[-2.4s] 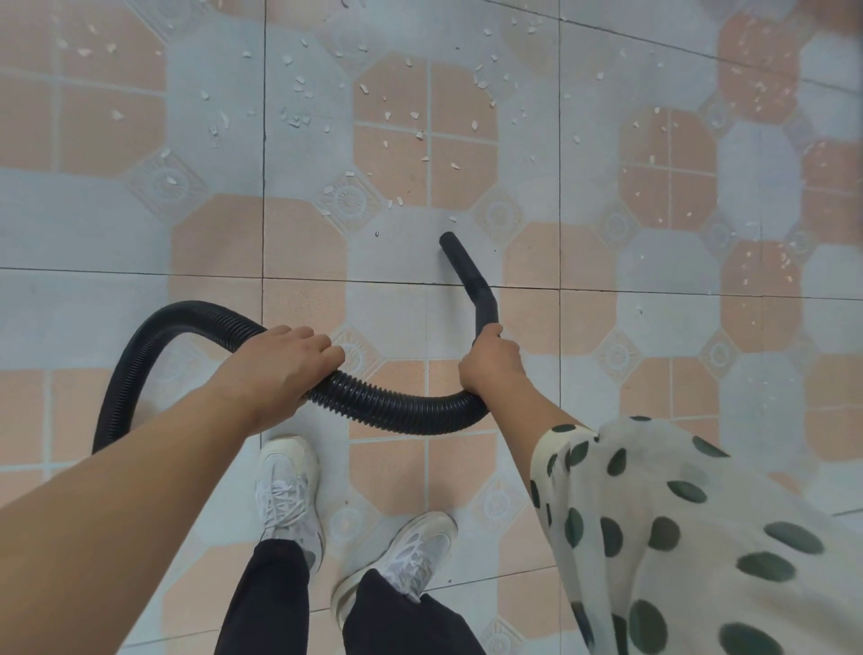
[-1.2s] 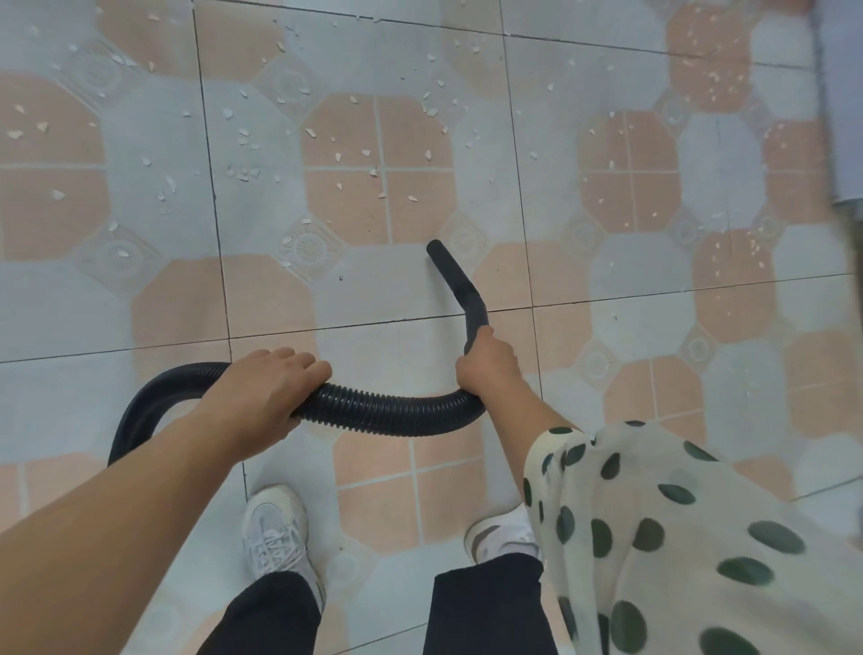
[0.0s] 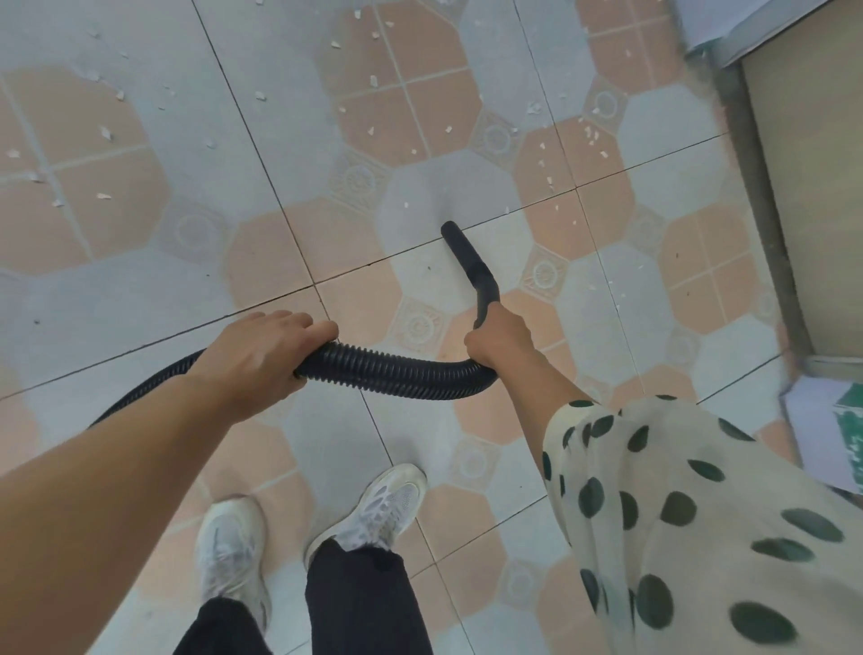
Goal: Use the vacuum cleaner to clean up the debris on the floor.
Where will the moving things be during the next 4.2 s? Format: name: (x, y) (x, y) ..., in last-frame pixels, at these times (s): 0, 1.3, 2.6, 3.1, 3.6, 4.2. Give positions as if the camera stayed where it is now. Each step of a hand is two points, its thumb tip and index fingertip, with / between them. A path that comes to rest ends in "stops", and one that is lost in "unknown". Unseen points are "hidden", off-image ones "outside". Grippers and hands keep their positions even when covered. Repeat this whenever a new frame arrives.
black vacuum hose with nozzle: (405, 378) (444, 487) (577, 427) (597, 404) (603, 355) (517, 355)
left hand: (284, 376)/(311, 353) (371, 443)/(401, 440) (548, 417)/(581, 399) (570, 391)/(606, 375) (576, 340)/(613, 324) (448, 340)/(465, 331)
right hand: (478, 341)/(490, 322) (520, 452)/(542, 419) (620, 392)/(639, 386) (639, 385)/(658, 374) (649, 343)/(664, 330) (586, 314)/(609, 288)

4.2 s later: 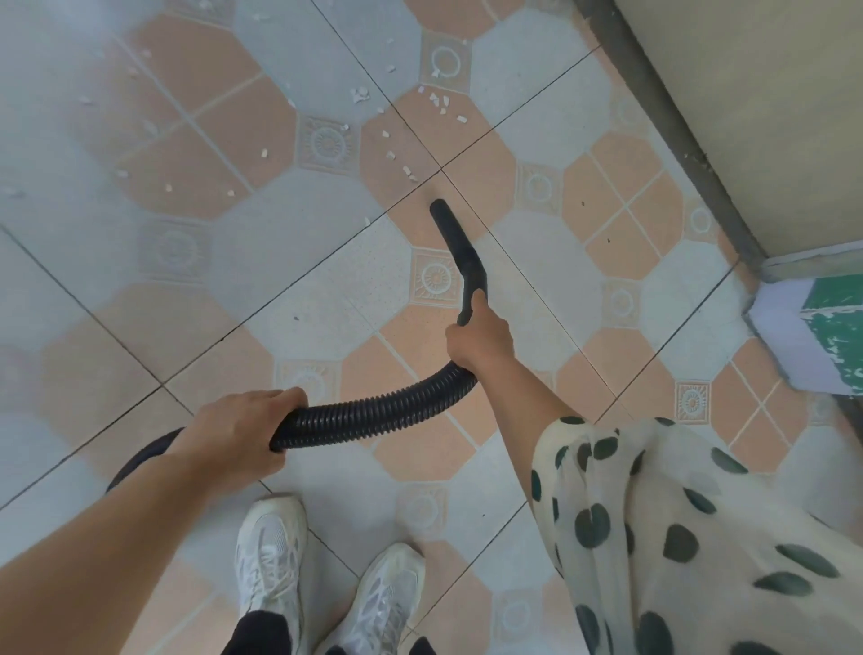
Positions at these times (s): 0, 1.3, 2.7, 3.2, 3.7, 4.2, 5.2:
black vacuum hose with nozzle: (382, 413) (308, 317) (433, 193) (460, 194) (416, 177) (423, 214) (492, 196)
left hand: (277, 437)/(297, 417) (161, 316)/(178, 300) (322, 178)/(342, 161) (343, 193)/(363, 171) (306, 180)/(325, 161) (297, 188)/(321, 173) (392, 181)/(411, 168)
right hand: (460, 328)/(483, 285) (406, 244)/(420, 212) (509, 137)/(516, 113) (520, 135)/(525, 100) (476, 103)/(477, 78) (501, 164)/(514, 139) (555, 137)/(559, 104)

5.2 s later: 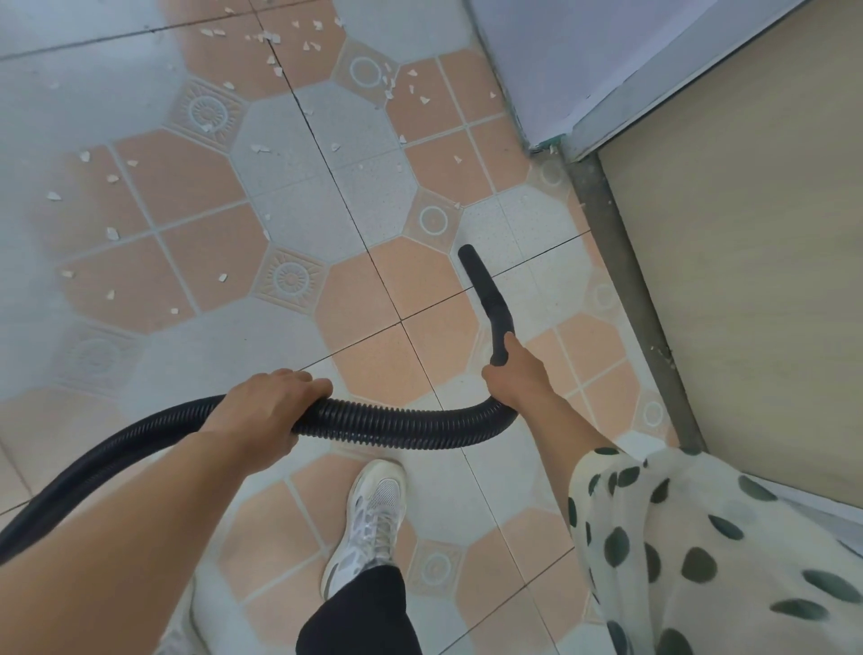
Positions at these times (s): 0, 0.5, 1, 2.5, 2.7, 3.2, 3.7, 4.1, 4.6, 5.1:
black vacuum hose with nozzle: (409, 428) (442, 390) (461, 431) (426, 346) (424, 326) (409, 307) (410, 256) (401, 252) (392, 289) (370, 242)
left hand: (301, 407)/(324, 398) (338, 364)/(362, 354) (358, 402)/(382, 394) (327, 347)/(349, 337) (322, 334)/(342, 322) (310, 316)/(327, 301) (320, 273)/(340, 254) (312, 262)/(331, 247) (294, 297)/(317, 281) (265, 265)/(287, 248)
right hand: (495, 369)/(512, 327) (530, 352)/(542, 331) (542, 382)/(558, 345) (505, 287)/(514, 256) (499, 267)/(510, 236) (486, 240)/(496, 203) (493, 201)/(509, 185) (477, 191)/(491, 162) (452, 211)/(460, 170) (434, 162)/(442, 137)

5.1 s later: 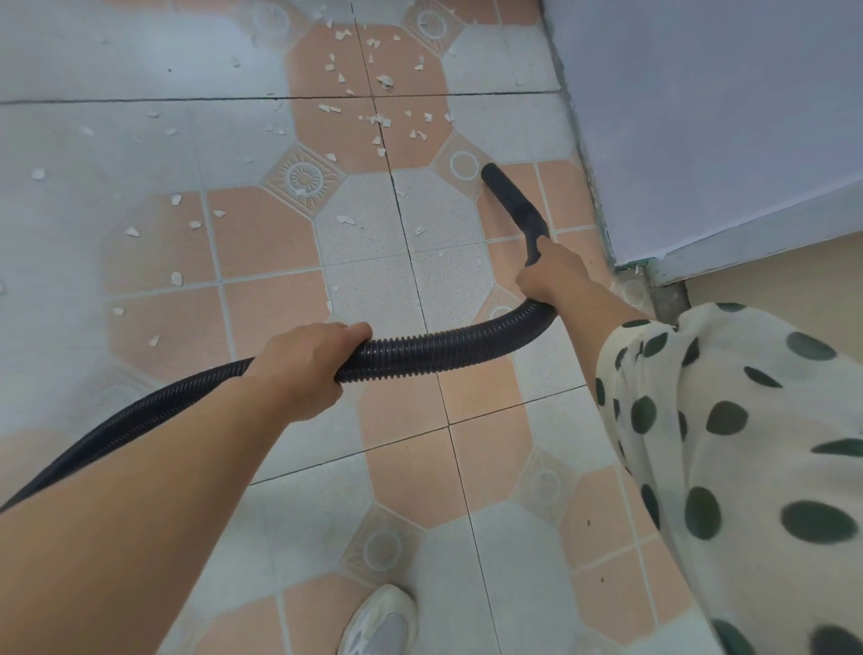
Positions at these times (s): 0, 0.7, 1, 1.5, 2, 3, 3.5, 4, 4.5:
black vacuum hose with nozzle: (448, 351) (447, 456) (435, 481) (433, 520) (336, 614) outside outside (73, 511) (97, 488)
left hand: (331, 363)/(360, 350) (327, 448)/(354, 439) (302, 470)/(329, 466) (292, 506)/(311, 495) (159, 573)/(188, 562) outside outside outside outside
right hand: (530, 275)/(540, 249) (525, 364)/(537, 321) (509, 376)/(518, 327) (537, 425)/(549, 388) (433, 473)/(445, 404) (208, 517)/(216, 430) (199, 444)/(225, 376) (228, 322)/(242, 279) (202, 310)/(198, 256)

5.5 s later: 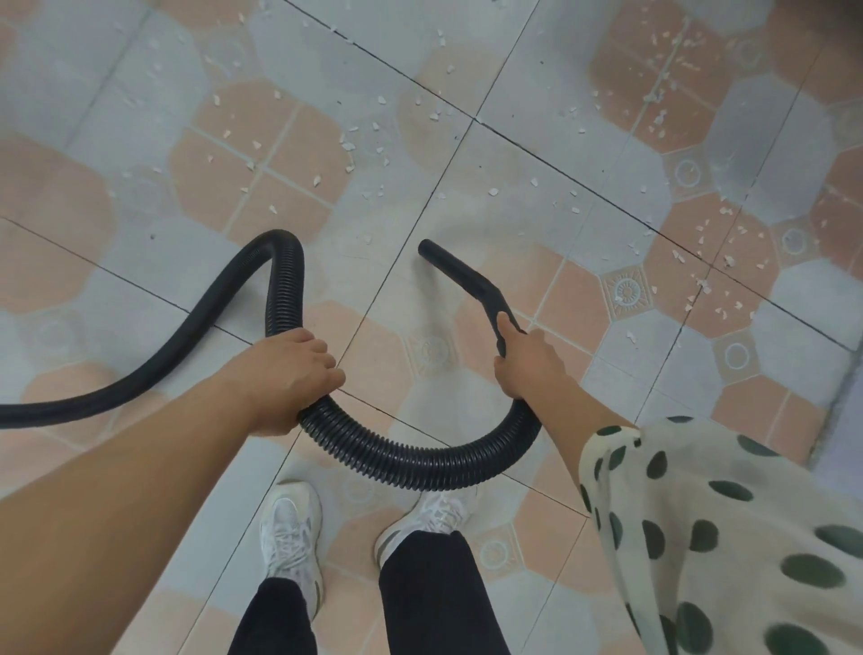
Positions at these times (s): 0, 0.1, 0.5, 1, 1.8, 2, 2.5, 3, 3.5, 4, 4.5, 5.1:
black vacuum hose with nozzle: (421, 467) (423, 478) (385, 449) (278, 403) (154, 371) (129, 347) (148, 333) (189, 375) (265, 335) (292, 323) (299, 267) (143, 281)
left hand: (321, 396)/(329, 395) (315, 408)/(321, 405) (266, 397)/(269, 395) (131, 385)/(123, 377) outside outside outside (39, 308)/(56, 306) (121, 258)/(141, 258) (160, 239)/(179, 238) (154, 189)/(170, 188) outside/(15, 177)
right hand: (502, 355)/(505, 309) (495, 356)/(496, 309) (451, 317)/(445, 274) (354, 270)/(348, 225) (223, 249)/(210, 205) (196, 225)/(179, 181) (229, 211)/(220, 164) (297, 269)/(304, 226) (384, 255)/(403, 216) (411, 252)/(432, 214) (405, 195)/(416, 156) (274, 224)/(293, 185)

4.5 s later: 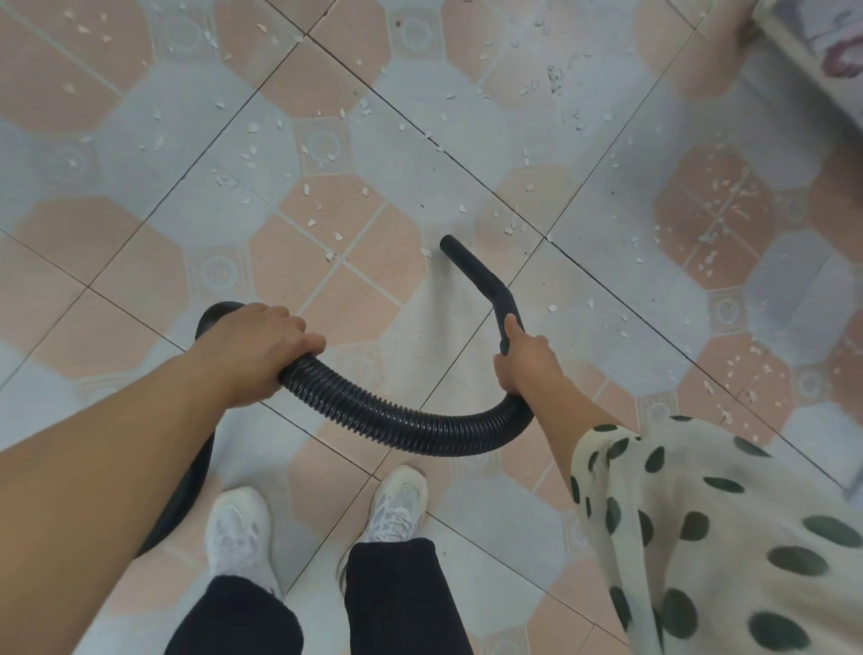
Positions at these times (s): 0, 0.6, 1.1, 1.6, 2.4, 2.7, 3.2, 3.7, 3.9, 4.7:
black vacuum hose with nozzle: (407, 429) (259, 429) (193, 387) (223, 350) (276, 246) (237, 284) (99, 347) (96, 309) (128, 273) (60, 296)
left hand: (294, 357)/(309, 358) (143, 326)/(162, 328) (57, 282)/(56, 282) (90, 255)/(110, 257) (120, 181)/(146, 179) (85, 196)/(115, 200) outside outside outside outside
right hand: (502, 353)/(514, 311) (376, 364)/(395, 321) (339, 327)/(364, 284) (364, 291)/(384, 250) (392, 176)/(398, 135) (355, 220)/(369, 181) (257, 289)/(278, 245) (254, 239)/(270, 197) (278, 204)/(294, 161) (193, 219)/(205, 176)

